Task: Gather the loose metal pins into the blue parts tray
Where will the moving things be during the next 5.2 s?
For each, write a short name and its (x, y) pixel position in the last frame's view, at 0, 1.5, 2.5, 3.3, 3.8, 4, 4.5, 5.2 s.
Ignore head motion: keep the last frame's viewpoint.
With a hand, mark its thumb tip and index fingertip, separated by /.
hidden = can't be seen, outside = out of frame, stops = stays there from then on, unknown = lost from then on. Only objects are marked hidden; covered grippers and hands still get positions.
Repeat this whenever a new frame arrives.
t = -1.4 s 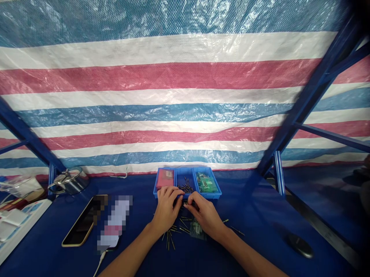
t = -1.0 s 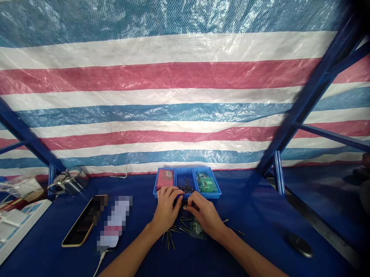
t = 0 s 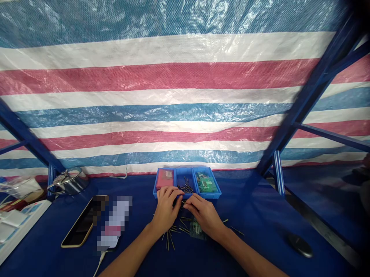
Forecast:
thin metal pin: (184, 202) (185, 200) (186, 203) (187, 200) (188, 198) (188, 198) (188, 196) (188, 201)
right hand: (186, 203)/(186, 209) (190, 200)/(186, 202) (187, 202)/(188, 206) (192, 198)/(186, 202) (192, 198)/(186, 202) (194, 198)/(187, 202) (192, 198)/(188, 199) (189, 202)/(193, 205)

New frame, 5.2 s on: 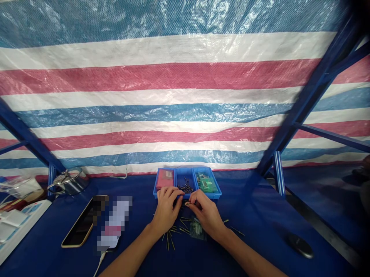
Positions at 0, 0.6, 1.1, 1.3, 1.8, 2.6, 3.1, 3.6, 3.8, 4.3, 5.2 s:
thin metal pin: (188, 202) (188, 193) hidden hidden hidden hidden hidden hidden hidden hidden hidden
right hand: (189, 202)/(193, 205) (194, 196)/(187, 196) (194, 195)/(188, 192) (193, 196)/(187, 190) (192, 197)/(187, 192) (190, 200)/(187, 202) (187, 211)/(186, 212) (187, 213)/(184, 208) (186, 213)/(185, 211) (187, 210)/(184, 206) (190, 209)/(188, 209)

